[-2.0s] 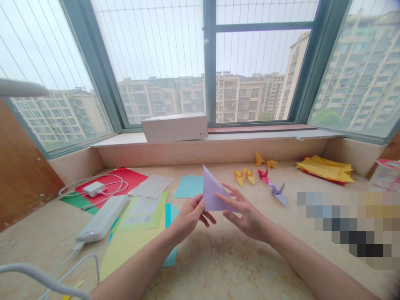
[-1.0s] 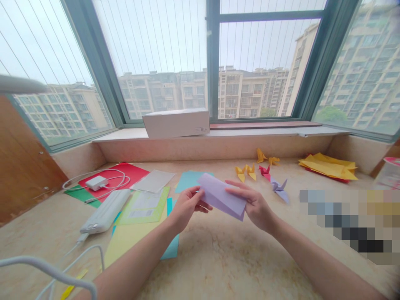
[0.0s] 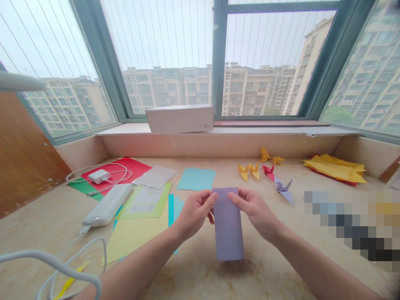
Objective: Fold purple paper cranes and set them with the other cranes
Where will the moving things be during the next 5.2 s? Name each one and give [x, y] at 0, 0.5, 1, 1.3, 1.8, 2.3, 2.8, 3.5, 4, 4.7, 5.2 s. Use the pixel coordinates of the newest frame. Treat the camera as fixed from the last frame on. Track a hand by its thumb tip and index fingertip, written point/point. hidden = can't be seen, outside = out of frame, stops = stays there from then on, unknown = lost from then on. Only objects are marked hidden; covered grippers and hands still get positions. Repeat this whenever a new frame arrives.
purple origami paper sheet: [228, 223] [227, 223] [227, 222] [230, 226] [227, 229] [240, 240] [229, 223] [228, 197] [217, 211] [225, 213] [227, 212]
left hand: [222, 196]/[222, 205] [220, 196]/[221, 206] [220, 197]/[221, 206] [221, 197]/[220, 207] [218, 195]/[217, 205] [219, 199]/[218, 209] [216, 195]/[213, 205] [205, 189]/[207, 187] [216, 192]/[215, 195] [220, 196]/[219, 201] [219, 196]/[221, 199]
right hand: [230, 193]/[221, 197] [230, 195]/[224, 197] [231, 196]/[225, 197] [233, 192]/[226, 196] [234, 189]/[227, 201] [227, 204]/[228, 217] [230, 210]/[233, 221] [242, 184]/[240, 186] [231, 197]/[229, 184] [235, 190]/[234, 191] [237, 190]/[235, 190]

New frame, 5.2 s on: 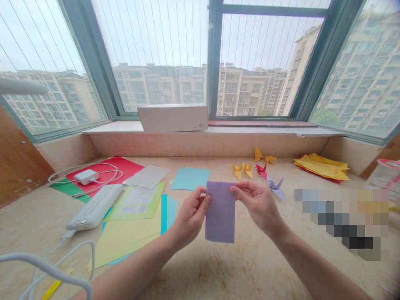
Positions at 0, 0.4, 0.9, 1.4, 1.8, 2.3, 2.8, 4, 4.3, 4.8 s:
purple origami paper sheet: [221, 212] [222, 213] [222, 212] [221, 216] [221, 233] [225, 229] [245, 177] [222, 202] stops
left hand: [213, 196]/[215, 199] [214, 198]/[216, 201] [215, 198]/[220, 200] [216, 199]/[220, 207] [224, 209]/[224, 222] [225, 212]/[219, 228] [214, 191]/[217, 204] [212, 191]/[213, 196] [211, 190]/[214, 196] [216, 196]/[216, 200]
right hand: [230, 189]/[229, 190] [231, 190]/[231, 191] [232, 189]/[230, 190] [232, 188]/[229, 192] [227, 199]/[222, 196] [229, 196]/[229, 200] [261, 169]/[260, 167] [227, 191]/[226, 193] [227, 193]/[225, 195] [227, 192]/[222, 188]

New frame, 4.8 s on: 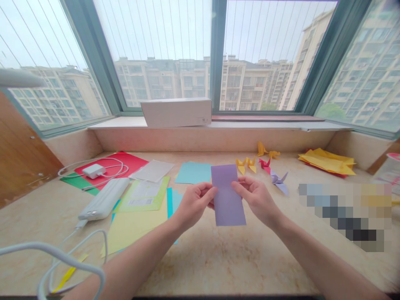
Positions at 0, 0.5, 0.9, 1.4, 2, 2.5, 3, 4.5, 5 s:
purple origami paper sheet: [227, 195] [228, 202] [224, 204] [226, 204] [230, 204] [228, 203] [227, 205] [227, 195] [227, 199]
left hand: [220, 188]/[220, 193] [220, 189]/[218, 187] [217, 185]/[216, 190] [215, 184]/[220, 198] [219, 187]/[221, 194] [219, 188]/[223, 194] [221, 191]/[223, 195] [218, 189]/[221, 196] [219, 191]/[221, 201]
right hand: [232, 185]/[226, 181] [232, 193]/[224, 189] [234, 198]/[224, 196] [236, 196]/[226, 199] [232, 200]/[224, 187] [234, 196]/[222, 193] [231, 193]/[222, 190] [232, 183]/[227, 186] [232, 183]/[228, 190]

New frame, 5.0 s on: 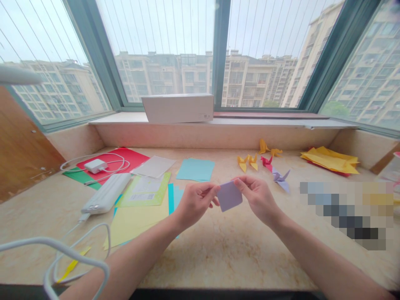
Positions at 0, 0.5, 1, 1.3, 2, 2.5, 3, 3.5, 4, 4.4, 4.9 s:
purple origami paper sheet: [228, 196] [222, 194] [221, 196] [222, 195] [227, 194] [229, 195] [224, 182] [220, 185] [225, 197] [226, 202] [226, 208]
left hand: [221, 188]/[223, 198] [213, 188]/[215, 192] [213, 189]/[215, 191] [213, 187]/[215, 193] [214, 187]/[216, 196] [222, 188]/[220, 193] [222, 185]/[223, 194] [222, 184]/[227, 197] [231, 200]/[226, 212] [232, 201]/[226, 216] [223, 189]/[220, 214]
right hand: [234, 180]/[230, 187] [234, 187]/[232, 186] [232, 188]/[233, 191] [234, 185]/[238, 181] [236, 180]/[233, 182] [239, 177]/[236, 181] [237, 176]/[230, 185] [229, 184]/[225, 192] [234, 182]/[230, 196] [235, 181]/[236, 200] [230, 186]/[229, 202]

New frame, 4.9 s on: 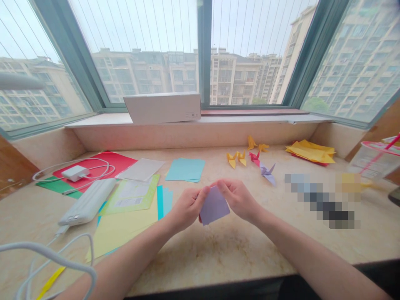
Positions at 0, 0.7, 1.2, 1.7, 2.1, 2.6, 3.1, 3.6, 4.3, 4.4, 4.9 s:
purple origami paper sheet: [214, 206] [207, 190] [218, 189] [211, 191] [210, 183] [208, 186] [208, 194] [212, 200] [210, 206] stops
left hand: [210, 187]/[209, 212] [199, 176]/[207, 199] [213, 190]/[213, 202] [204, 181]/[207, 189] [206, 179]/[210, 184] [204, 180]/[209, 182] [204, 188]/[210, 180] [212, 195]/[217, 197] [211, 191]/[216, 193] [210, 189]/[215, 191] [209, 185]/[214, 190]
right hand: [217, 183]/[217, 199] [215, 183]/[217, 195] [224, 175]/[223, 184] [213, 205]/[208, 186] [218, 188]/[210, 188] [215, 194]/[207, 190] [214, 197]/[207, 194] [224, 177]/[218, 179] [221, 190]/[216, 189] [222, 191]/[215, 192] [224, 188]/[217, 191]

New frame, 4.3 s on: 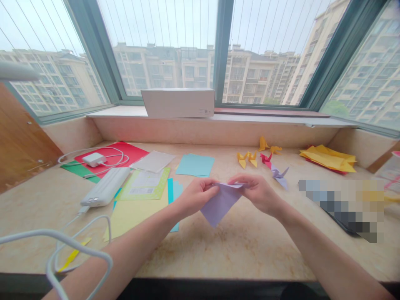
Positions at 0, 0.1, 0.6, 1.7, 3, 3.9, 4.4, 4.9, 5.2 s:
purple origami paper sheet: [221, 202] [220, 200] [222, 201] [237, 198] [233, 205] [235, 211] stops
left hand: [223, 187]/[226, 190] [222, 185]/[226, 188] [222, 181]/[225, 186] [228, 187]/[226, 194] [229, 193]/[226, 205] [231, 198]/[225, 210] stops
right hand: [233, 188]/[227, 186] [233, 189]/[227, 189] [236, 186]/[229, 187] [239, 175]/[239, 158] [239, 177]/[235, 177] [241, 177]/[237, 174] [243, 174]/[238, 177] [240, 175]/[233, 175] [239, 177]/[235, 180]

